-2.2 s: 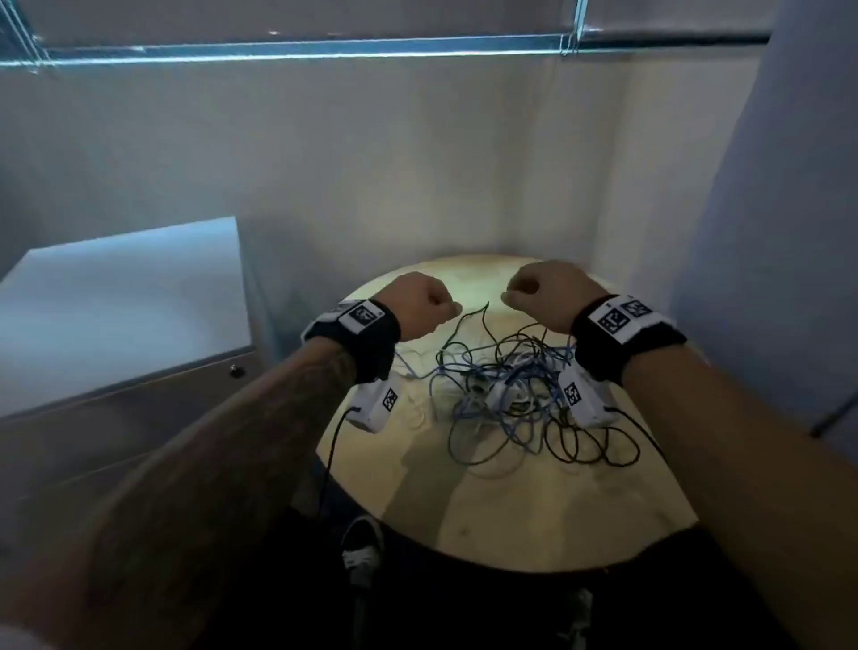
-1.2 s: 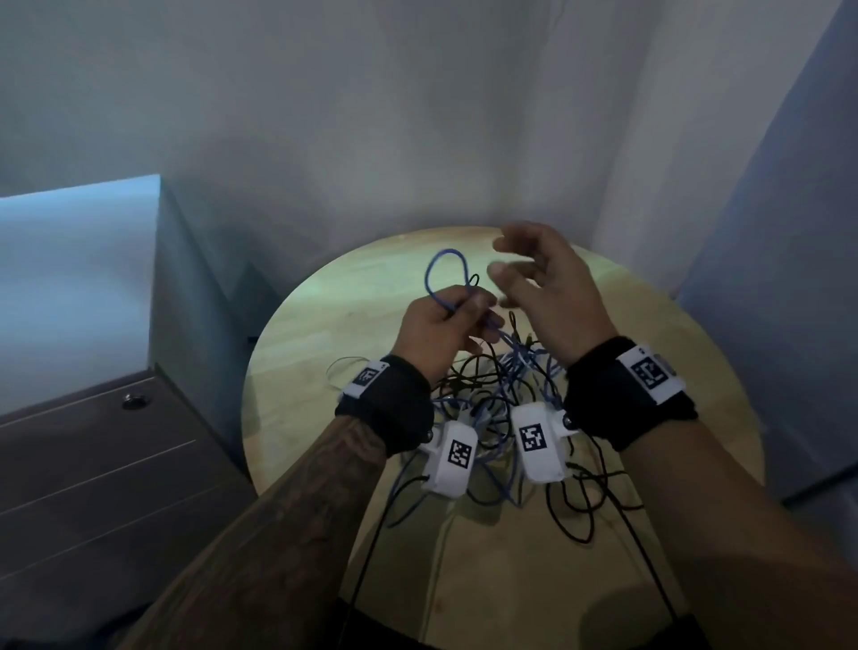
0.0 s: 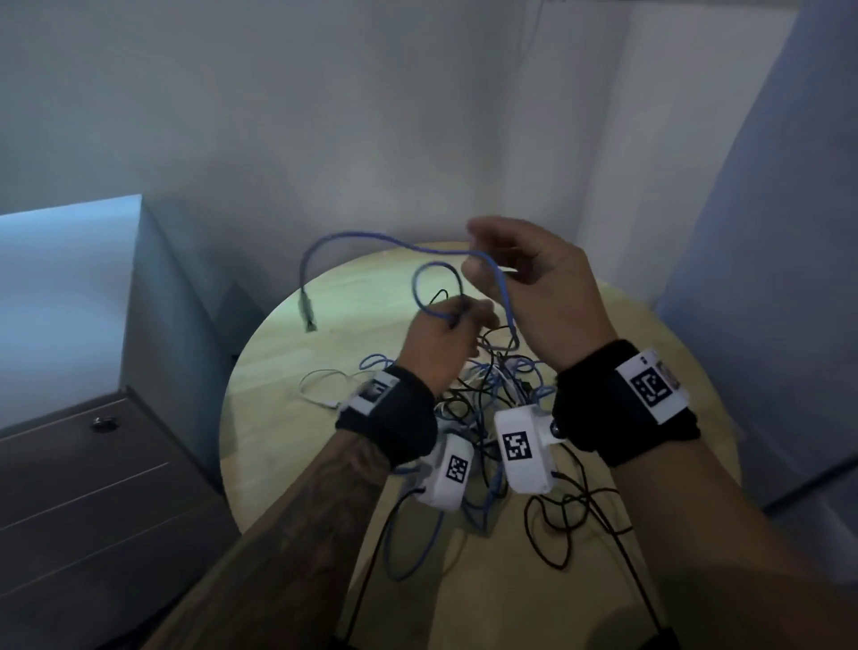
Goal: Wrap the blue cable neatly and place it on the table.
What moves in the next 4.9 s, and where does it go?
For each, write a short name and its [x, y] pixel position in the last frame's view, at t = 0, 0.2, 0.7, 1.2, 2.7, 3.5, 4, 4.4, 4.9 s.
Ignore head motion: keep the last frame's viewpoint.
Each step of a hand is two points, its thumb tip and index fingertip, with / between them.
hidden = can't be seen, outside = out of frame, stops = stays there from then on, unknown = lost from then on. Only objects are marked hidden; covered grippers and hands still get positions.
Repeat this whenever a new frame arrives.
blue network cable: [436, 268] [371, 253] [335, 273] [488, 219] [453, 342] [441, 368] [377, 363] [360, 375] [413, 356]
left hand: [478, 308]/[491, 324] [400, 249]/[407, 290] [361, 239]/[365, 287] [385, 276]/[394, 301] [407, 361]/[410, 395] [431, 369]/[456, 395] [358, 318]/[376, 309] [359, 340]/[374, 340] [394, 351]/[414, 358]
right hand: [468, 263]/[475, 226] [446, 362]/[445, 345] [371, 370]/[370, 349] [452, 277]/[444, 265] [512, 299]/[516, 323] [472, 323]/[472, 334] [414, 395]/[406, 411] [418, 376]/[420, 399] [463, 361]/[451, 362]

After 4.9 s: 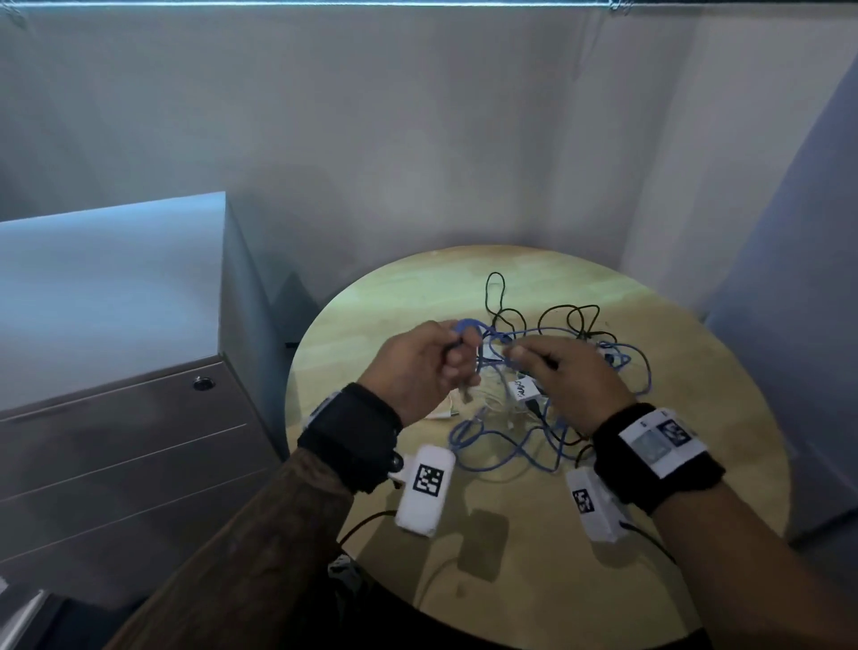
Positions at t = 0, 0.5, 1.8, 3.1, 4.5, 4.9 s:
blue network cable: [476, 338] [451, 346] [471, 351] [465, 349] [459, 346] [455, 340]
left hand: [457, 334]/[475, 340] [443, 335]/[460, 335] [461, 337]/[453, 378] [456, 330]/[465, 357] [441, 309]/[446, 343] [457, 303]/[459, 338]
right hand: [516, 350]/[504, 351] [481, 373]/[469, 379] [500, 321]/[515, 331] [499, 329]/[488, 325] [470, 362]/[465, 368] [470, 342]/[474, 356]

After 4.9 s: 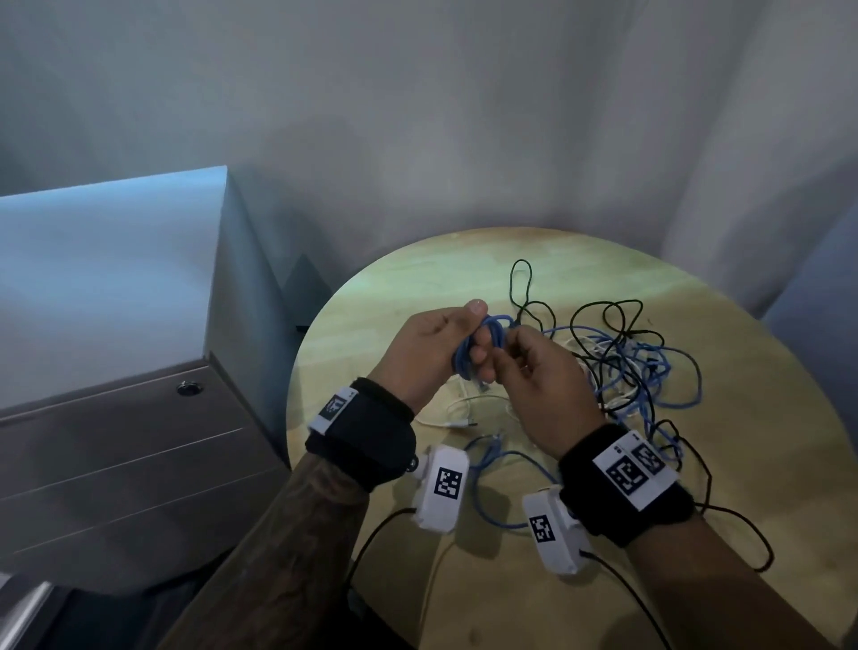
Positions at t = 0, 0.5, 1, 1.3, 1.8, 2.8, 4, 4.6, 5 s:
blue network cable: [477, 348] [487, 347] [495, 361] [505, 387] [498, 385] [495, 372] [506, 391] [524, 413] [516, 413]
left hand: [481, 305]/[483, 348] [475, 302]/[476, 344] [480, 339]/[482, 343] [500, 361]/[504, 370] [486, 361]/[496, 365] [490, 351]/[485, 356] [507, 371]/[502, 351] [520, 393]/[523, 367] [526, 387]/[522, 352]
right hand: [495, 350]/[500, 368] [499, 354]/[511, 332] [514, 355]/[507, 373] [557, 322]/[549, 328] [528, 365]/[521, 364] [482, 399]/[495, 329] [523, 357]/[522, 360] [527, 379]/[525, 370] [530, 359]/[517, 370]

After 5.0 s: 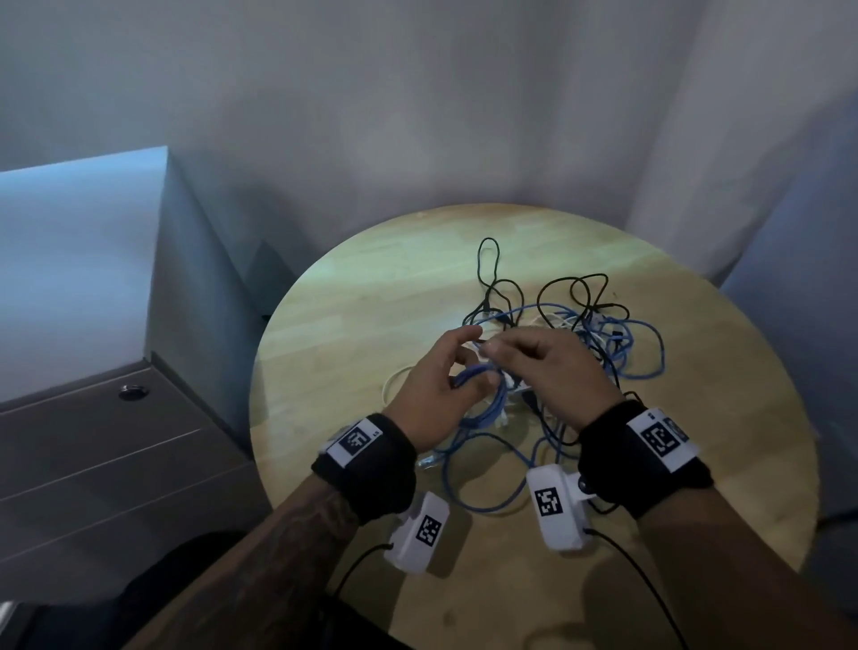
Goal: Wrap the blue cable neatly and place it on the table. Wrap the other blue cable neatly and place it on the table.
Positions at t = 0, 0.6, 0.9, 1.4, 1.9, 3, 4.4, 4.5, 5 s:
blue network cable: [481, 395] [477, 369] [471, 368] [452, 328] [446, 343] [412, 353] [389, 351] [361, 351] [354, 358]
blue network cable: [493, 464] [493, 464] [493, 464] [493, 464] [493, 464] [493, 464] [493, 464] [493, 464] [505, 397]
left hand: [490, 369]/[486, 333] [480, 358]/[488, 358] [469, 348]/[480, 362] [433, 313]/[449, 312] [436, 324]/[448, 319] [396, 340]/[398, 329] [374, 347]/[377, 341] [346, 349]/[342, 345] [387, 300]/[377, 291]
right hand: [493, 340]/[480, 353] [544, 276]/[524, 293] [536, 274]/[520, 292] [480, 324]/[465, 329] [441, 322]/[429, 354] [429, 338]/[433, 340] [435, 356]/[455, 392] [456, 395]/[479, 400] [508, 371]/[512, 388]

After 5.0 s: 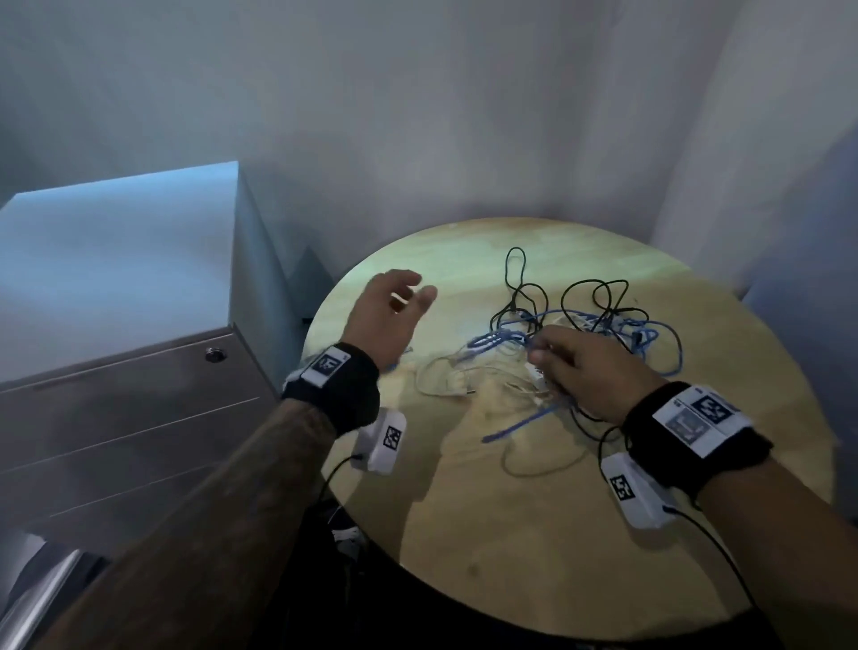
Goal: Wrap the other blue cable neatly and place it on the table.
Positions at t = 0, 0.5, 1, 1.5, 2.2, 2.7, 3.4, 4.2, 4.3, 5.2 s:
blue network cable: [530, 369] [526, 324] [499, 287] [516, 251] [593, 240] [575, 265] [534, 266] [471, 230] [473, 233] [522, 217]
tangle of black and other cables: [593, 328] [593, 328] [579, 351] [583, 340] [589, 353] [577, 355] [577, 353] [560, 358] [557, 359] [581, 376]
left hand: [429, 287]/[419, 281] [432, 284]/[443, 315] [465, 267]/[476, 291] [456, 202]/[467, 235] [571, 323]/[510, 244] [561, 279]/[577, 284] [513, 263]/[531, 261] [431, 187]/[446, 180] [429, 188]/[443, 180] [540, 239]/[555, 259]
right hand: [532, 350]/[535, 365] [584, 285]/[575, 332] [554, 371]/[557, 325] [603, 366]/[596, 339] [630, 240]/[628, 241] [554, 301]/[558, 260] [545, 302]/[559, 320] [538, 303]/[565, 257] [521, 341]/[527, 313] [581, 293]/[588, 279]

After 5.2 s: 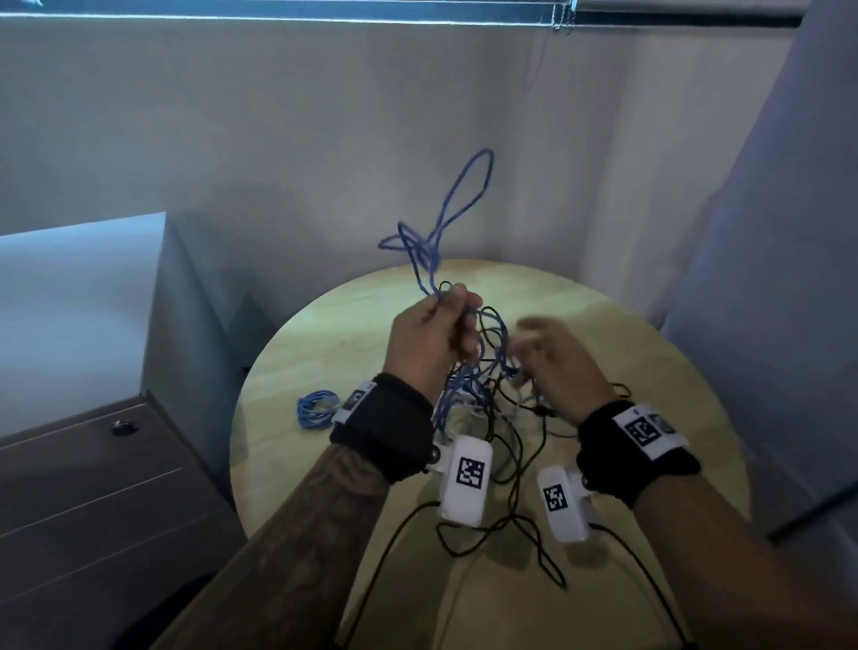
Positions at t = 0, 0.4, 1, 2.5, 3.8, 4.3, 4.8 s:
blue network cable: [440, 275] [406, 229] [468, 308] [423, 273] [313, 274] [383, 317] [459, 416]
tangle of black and other cables: [509, 422] [502, 417] [493, 427] [499, 415] [528, 377] [552, 369] [552, 369]
left hand: [462, 292]/[477, 310] [394, 236]/[419, 254] [476, 323]/[467, 296] [412, 271]/[432, 284] [271, 255]/[269, 286] [351, 298]/[346, 321] [438, 370]/[457, 386]
right hand: [507, 339]/[513, 325] [552, 388]/[553, 366] [531, 286]/[534, 287] [445, 421]/[450, 425] [440, 418]/[443, 423] [440, 364]/[450, 367] [487, 355]/[476, 349]

